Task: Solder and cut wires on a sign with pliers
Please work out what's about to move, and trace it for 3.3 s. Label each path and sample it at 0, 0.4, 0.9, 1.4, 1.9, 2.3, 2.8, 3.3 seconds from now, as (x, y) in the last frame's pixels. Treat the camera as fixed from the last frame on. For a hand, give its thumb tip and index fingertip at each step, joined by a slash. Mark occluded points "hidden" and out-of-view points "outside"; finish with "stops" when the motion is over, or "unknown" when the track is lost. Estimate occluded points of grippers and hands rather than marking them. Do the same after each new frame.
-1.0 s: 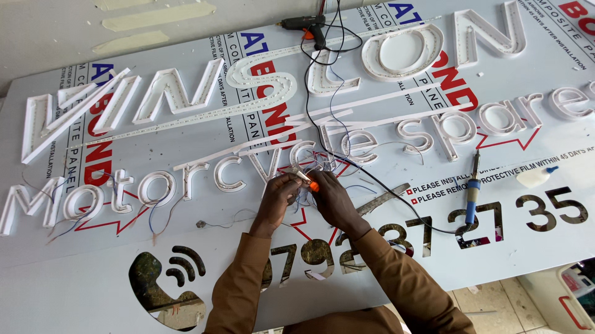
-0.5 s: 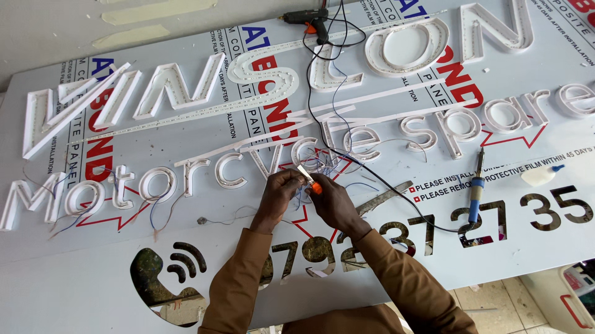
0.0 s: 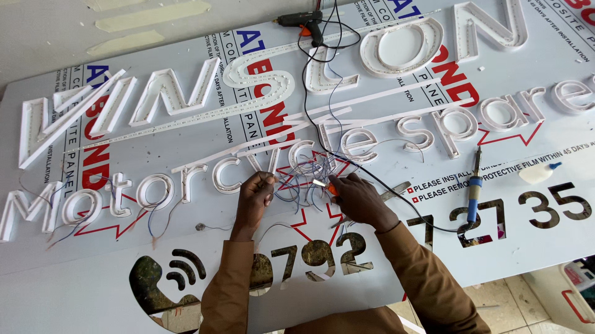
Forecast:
orange-handled pliers: (329, 188) (333, 184) (314, 186) (342, 161) (348, 159) (329, 174) (324, 184) (325, 188)
bunch of thin blue and white wires: (305, 175) (305, 181) (291, 185) (281, 186) (290, 184) (296, 181) (328, 173) (327, 172)
left hand: (272, 181)/(278, 182) (288, 189)/(291, 193) (286, 205)/(290, 205) (243, 186)/(247, 188) (258, 193)/(264, 199) (272, 170)/(280, 162) (315, 178)/(314, 154) (319, 183)/(315, 153)
right hand: (336, 201)/(328, 183) (321, 204)/(323, 192) (301, 196)/(302, 183) (320, 165)/(332, 151) (330, 161)/(341, 149) (320, 184)/(322, 172) (316, 194)/(314, 181) (320, 203)/(317, 188)

